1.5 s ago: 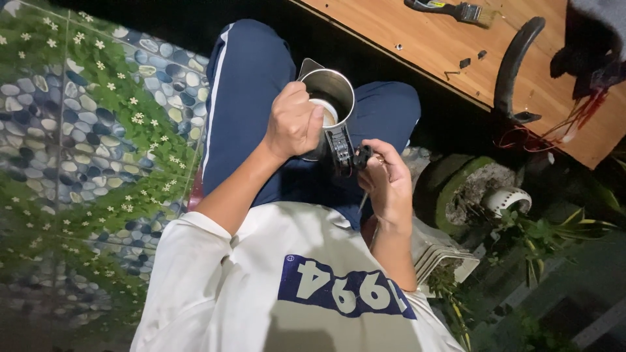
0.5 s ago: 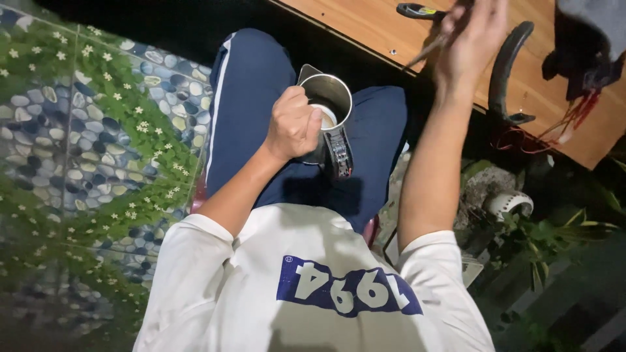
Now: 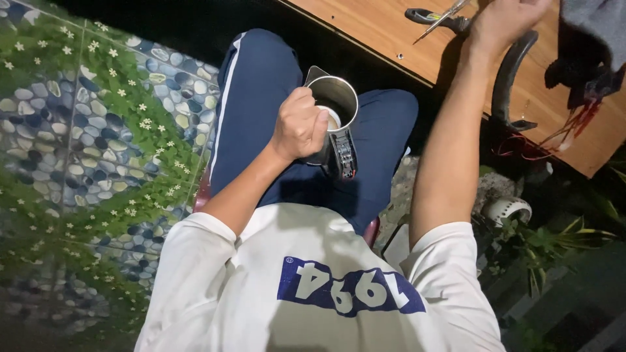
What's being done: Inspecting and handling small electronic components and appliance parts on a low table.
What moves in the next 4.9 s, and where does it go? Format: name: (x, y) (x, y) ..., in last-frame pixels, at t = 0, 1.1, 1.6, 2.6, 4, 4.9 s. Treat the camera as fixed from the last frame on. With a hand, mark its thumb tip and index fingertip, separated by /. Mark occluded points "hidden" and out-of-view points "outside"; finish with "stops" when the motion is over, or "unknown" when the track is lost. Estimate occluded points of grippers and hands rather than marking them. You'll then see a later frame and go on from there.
right hand: outside (341, 159)/(353, 156) (345, 160)/(354, 160) (352, 159)/(359, 164) (349, 160)/(359, 155) (350, 164)/(360, 156)

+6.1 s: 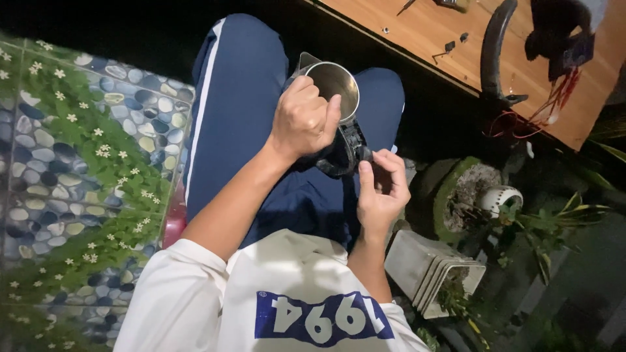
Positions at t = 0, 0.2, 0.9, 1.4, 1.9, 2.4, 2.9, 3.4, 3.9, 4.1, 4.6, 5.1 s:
steel electric kettle with black handle: (330, 110) (329, 107) (332, 105) (334, 103) (333, 103) (332, 102) (332, 99) (331, 97) (339, 99) (341, 101) (348, 102) (348, 103)
small black kettle switch: (367, 156) (365, 155) (372, 156) (364, 155) (362, 154) (362, 154) (362, 153) (358, 155) (364, 163) (362, 167) (366, 172) (368, 169)
left hand: (339, 93)/(325, 114) (338, 94)/(323, 114) (338, 92)/(323, 113) (339, 91)/(325, 114) (339, 90)/(324, 112) (336, 90)/(323, 111) (334, 88)/(323, 116) (331, 88)/(324, 112) (343, 99)/(330, 118) (339, 110)/(328, 126) (344, 122)/(330, 136) (350, 127)/(322, 141)
right hand: (364, 159)/(371, 156) (362, 159)/(374, 153) (370, 160)/(380, 153) (361, 157)/(372, 151) (358, 157)/(370, 152) (356, 157)/(369, 153) (357, 159)/(372, 154) (351, 160)/(368, 157) (356, 165)/(368, 159) (352, 168)/(367, 162) (357, 171)/(372, 169) (366, 171)/(373, 167)

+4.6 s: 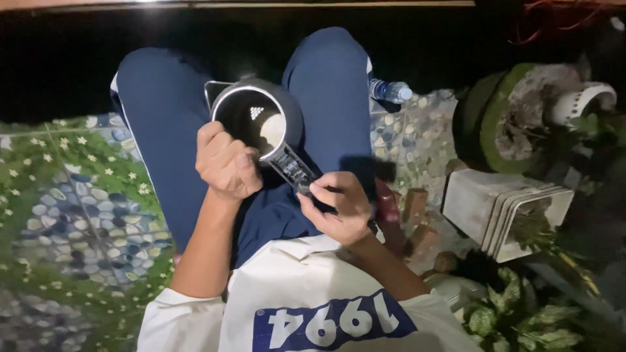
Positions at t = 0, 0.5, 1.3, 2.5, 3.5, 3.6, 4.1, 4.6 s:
small black kettle switch: (306, 189) (305, 186) (308, 184) (304, 185) (300, 182) stops
left hand: (246, 153)/(257, 162) (264, 152)/(254, 168) (260, 151)/(260, 167) (255, 149)/(257, 166) (250, 147)/(255, 164) (252, 148)/(255, 164) (250, 145)/(254, 160) (251, 143)/(255, 158)
right hand: (299, 189)/(309, 185) (305, 187)/(309, 183) (303, 184)/(309, 180) (299, 187)/(304, 177) (294, 182)/(302, 174) (293, 183)/(302, 176) stops

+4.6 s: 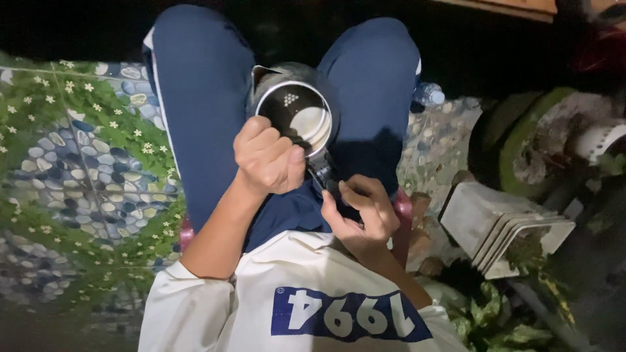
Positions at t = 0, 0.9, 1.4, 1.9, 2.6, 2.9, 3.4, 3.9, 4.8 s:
steel electric kettle with black handle: (293, 117) (286, 131) (285, 130) (284, 131) (287, 129) (288, 129) (287, 129) stops
small black kettle switch: (335, 190) (328, 192) (329, 190) (374, 179) (364, 170) (363, 172) (362, 173) (404, 156) (474, 72)
left hand: (299, 148)/(294, 160) (293, 139)/(284, 156) (291, 136)/(287, 153) (292, 132)/(283, 152) (288, 135)/(289, 146) (289, 136)/(289, 148) (287, 137)/(288, 150) (282, 146)/(285, 158) (282, 143)/(285, 158)
right hand: (325, 188)/(337, 184) (319, 190)/(330, 191) (322, 187)/(333, 189) (388, 177)/(377, 168) (379, 177)/(370, 147) (374, 182)/(374, 145) (375, 182)/(371, 149) (407, 170)/(414, 140) (455, 68)/(477, 50)

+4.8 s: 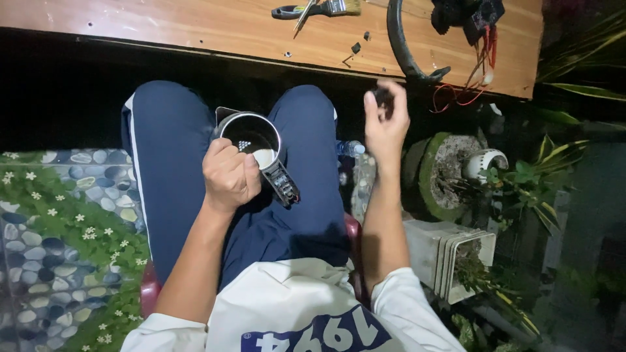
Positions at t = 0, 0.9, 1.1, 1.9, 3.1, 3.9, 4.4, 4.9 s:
small black kettle switch: (382, 98) (317, 183) (311, 189) (292, 196) stops
right hand: (370, 97)/(380, 83) (319, 182)/(310, 170) (310, 191)/(318, 174) (282, 199)/(291, 185) (284, 197)/(294, 193) (286, 195)/(295, 186) stops

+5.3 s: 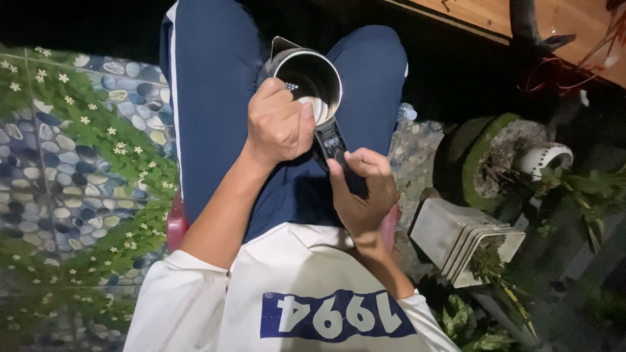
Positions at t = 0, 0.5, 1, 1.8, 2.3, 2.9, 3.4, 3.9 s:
steel electric kettle with black handle: (305, 94) (307, 93) (310, 95) (320, 96) stops
small black kettle switch: (339, 158) (342, 159) (344, 160) (352, 165) (347, 171) (340, 155) stops
left hand: (308, 99)/(304, 120) (311, 101)/(304, 124) (315, 105)/(302, 124) (326, 115)/(309, 127) (330, 116)/(310, 132) (327, 117)/(309, 131) (337, 116)/(312, 132) (331, 120)/(313, 131)
right hand: (329, 158)/(342, 154) (334, 157)/(345, 154) (331, 158)/(345, 155) (342, 165)/(355, 155) (343, 170)/(351, 162) (340, 163)/(339, 144) (325, 163)/(339, 143) (330, 152)/(338, 145)

